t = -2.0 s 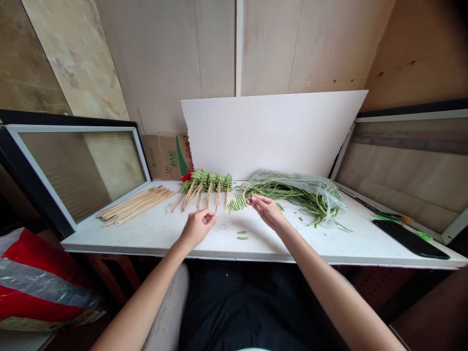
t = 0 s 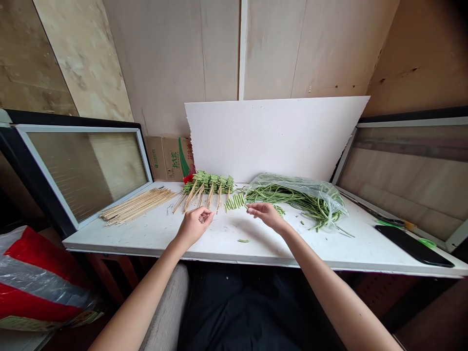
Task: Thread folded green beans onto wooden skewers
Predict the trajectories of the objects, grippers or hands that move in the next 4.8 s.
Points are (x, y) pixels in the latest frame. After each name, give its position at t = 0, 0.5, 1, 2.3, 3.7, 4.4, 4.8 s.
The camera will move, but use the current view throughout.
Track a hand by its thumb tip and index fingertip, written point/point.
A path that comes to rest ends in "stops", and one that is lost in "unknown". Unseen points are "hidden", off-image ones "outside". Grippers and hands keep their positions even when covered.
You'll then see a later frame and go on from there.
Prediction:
short green bean piece: (248, 208) (251, 203) (250, 202) (252, 199) hidden hidden hidden
short green bean piece: (244, 241) (244, 241) (244, 241) (244, 241) (244, 241) (248, 207) (254, 203)
right hand: (248, 211)/(246, 210) (255, 201)/(250, 204) (255, 201)/(251, 205) (255, 198)/(252, 202) (246, 213)/(244, 213) (249, 211)/(247, 212) (257, 201)/(250, 202)

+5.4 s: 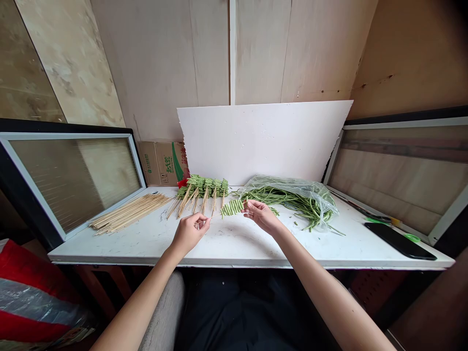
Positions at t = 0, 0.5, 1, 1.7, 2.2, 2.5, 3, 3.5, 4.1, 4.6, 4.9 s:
left hand: (209, 220)/(206, 225) (208, 221)/(207, 225) (209, 222)/(207, 227) (209, 220)/(207, 225) (209, 221)/(207, 226) (209, 221)/(207, 227) (209, 220)/(209, 223) (202, 222)/(208, 225) (192, 222)/(202, 222) (187, 224)/(200, 223) (185, 222)/(199, 221)

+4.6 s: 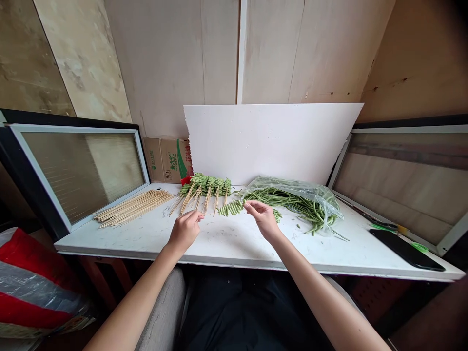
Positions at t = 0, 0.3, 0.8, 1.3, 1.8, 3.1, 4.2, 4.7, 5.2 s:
wooden skewer with green bean pieces: (229, 209) (228, 209) (229, 209) (229, 210) (231, 211) (236, 206) (197, 180) stops
left hand: (190, 221)/(202, 220) (188, 219)/(202, 219) (189, 218)/(202, 217) (191, 218)/(204, 218) (192, 217)/(205, 218) (191, 215)/(199, 218) (167, 204)/(165, 203) (171, 201)/(169, 203) (173, 198)/(172, 199)
right hand: (246, 205)/(244, 205) (244, 206)/(242, 208) (243, 204)/(241, 204) (242, 204)/(241, 199) (243, 203)/(243, 197) (244, 206)/(247, 199) (246, 213)/(245, 213) stops

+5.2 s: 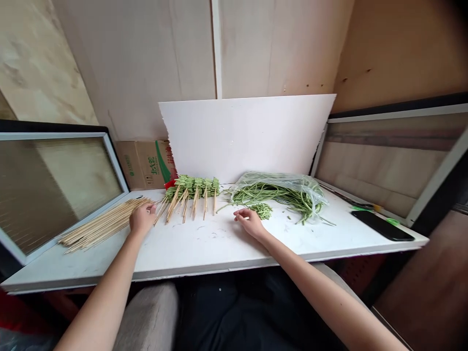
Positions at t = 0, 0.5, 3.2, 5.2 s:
left hand: (156, 206)/(155, 207) (242, 289)/(243, 294) unknown

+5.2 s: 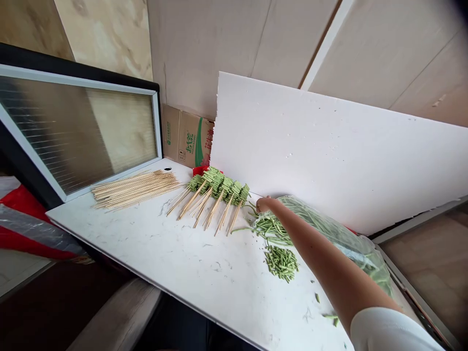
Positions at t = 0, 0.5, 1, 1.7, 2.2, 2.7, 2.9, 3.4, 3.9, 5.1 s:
long green bean: hidden (251, 196) (236, 192) (230, 158) (183, 145) (164, 145) (173, 172) (228, 225) (230, 271) (227, 265)

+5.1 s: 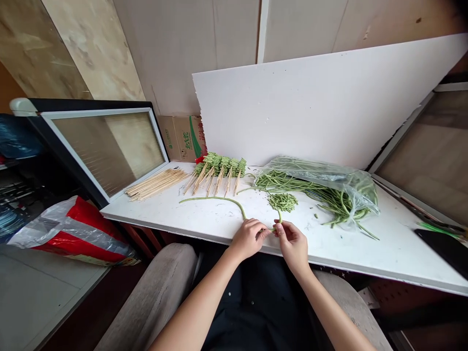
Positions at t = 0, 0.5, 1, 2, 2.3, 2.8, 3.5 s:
long green bean: (235, 203) (232, 205) (229, 193) (222, 200) (222, 201) (220, 202) (215, 201)
left hand: (271, 232)/(269, 234) (248, 233)/(246, 237) (241, 219)/(241, 220) (239, 226)/(245, 232) (244, 224)/(245, 232) (247, 230)/(247, 233) (232, 212)/(232, 217)
right hand: (277, 225)/(275, 223) (264, 238)/(264, 237) (247, 215)/(247, 216) (244, 223)/(245, 227) (246, 222)/(245, 226) (247, 224)/(246, 229) (278, 207)/(278, 208)

